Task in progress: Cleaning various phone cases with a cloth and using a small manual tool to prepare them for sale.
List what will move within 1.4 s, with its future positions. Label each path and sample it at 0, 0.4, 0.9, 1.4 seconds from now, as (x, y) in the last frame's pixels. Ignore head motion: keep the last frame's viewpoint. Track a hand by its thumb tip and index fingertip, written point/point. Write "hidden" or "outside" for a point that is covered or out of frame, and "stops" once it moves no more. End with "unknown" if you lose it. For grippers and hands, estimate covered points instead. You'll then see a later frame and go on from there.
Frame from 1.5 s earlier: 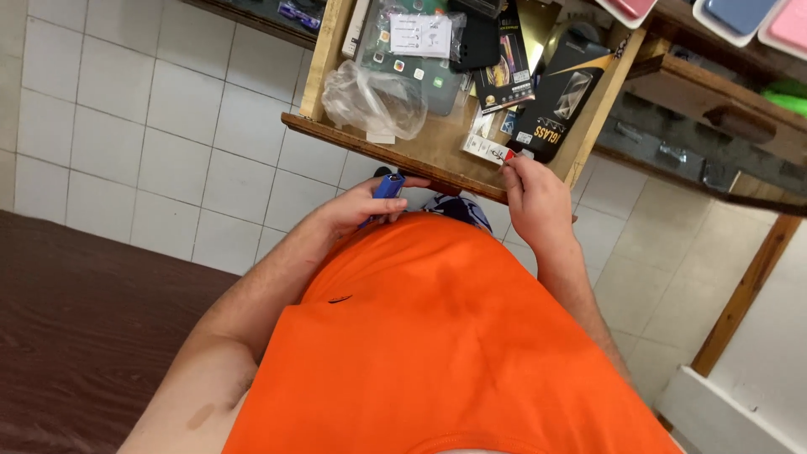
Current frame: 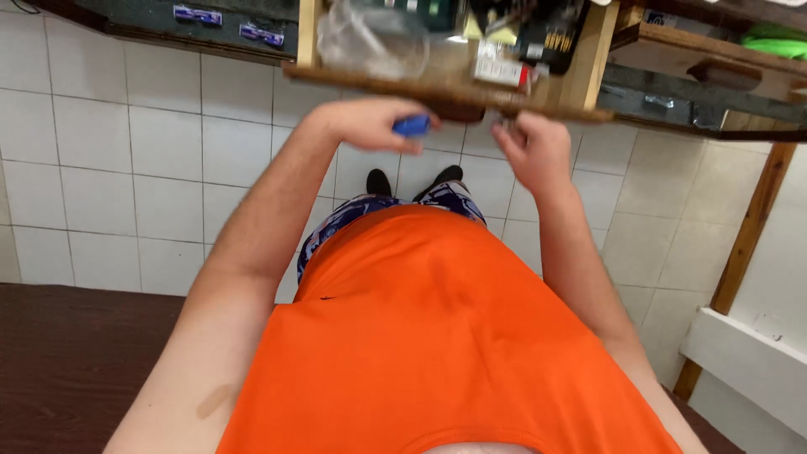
blue utility knife: (411, 125) (419, 90) (253, 68) (106, 9)
wooden drawer: (449, 53) outside stops
small thin metal tool: (503, 122) (445, 101) (364, 72) (270, 39)
left hand: (424, 152)/(438, 125) (436, 106)/(430, 77) (275, 58)/(271, 70) outside
right hand: (493, 130)/(524, 147) (480, 87)/(509, 95) (398, 115)/(406, 130) (248, 4)/(238, 8)

